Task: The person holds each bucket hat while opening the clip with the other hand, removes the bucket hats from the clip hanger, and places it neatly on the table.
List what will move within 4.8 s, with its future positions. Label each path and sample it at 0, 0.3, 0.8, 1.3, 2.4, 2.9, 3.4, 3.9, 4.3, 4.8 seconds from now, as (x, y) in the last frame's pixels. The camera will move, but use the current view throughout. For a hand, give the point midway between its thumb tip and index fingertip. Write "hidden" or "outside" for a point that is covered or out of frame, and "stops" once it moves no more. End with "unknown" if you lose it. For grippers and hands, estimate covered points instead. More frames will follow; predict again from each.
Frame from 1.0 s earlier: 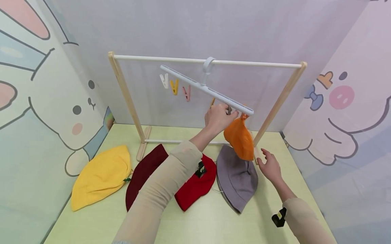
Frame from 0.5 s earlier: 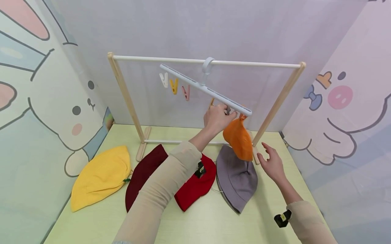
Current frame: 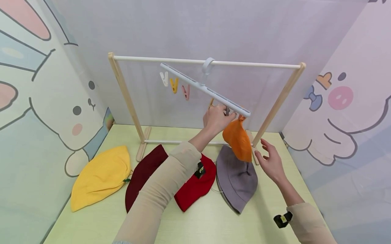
orange bucket hat: (238, 140) (238, 140) (237, 140) (237, 140) (240, 136) (240, 137) (238, 148) (235, 153) stops
left hand: (232, 115) (232, 115) (232, 115) (232, 115) (234, 112) (232, 112) (231, 112) (228, 112) (226, 112) (224, 111)
right hand: (261, 146) (256, 145) (247, 147) (245, 147) (255, 136) (256, 136) (254, 140) (249, 144) stops

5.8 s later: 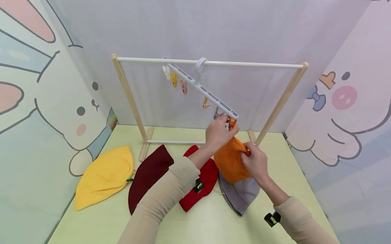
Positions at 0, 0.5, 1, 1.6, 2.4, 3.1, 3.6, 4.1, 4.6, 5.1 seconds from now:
orange bucket hat: (232, 159) (229, 161) (228, 162) (226, 163) (232, 162) (244, 154) (254, 151) (268, 152) (279, 157) (283, 166)
right hand: (242, 150) (238, 152) (236, 153) (235, 152) (245, 151) (261, 147) (272, 143) (286, 143) (299, 147) (301, 155)

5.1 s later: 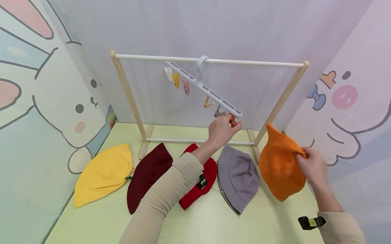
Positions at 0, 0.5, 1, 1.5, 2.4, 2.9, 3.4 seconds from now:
orange bucket hat: (282, 165) (280, 170) (282, 176) (281, 178) (282, 180) stops
right hand: (301, 154) (299, 158) (300, 162) (302, 164) (310, 176) (309, 179) (303, 180)

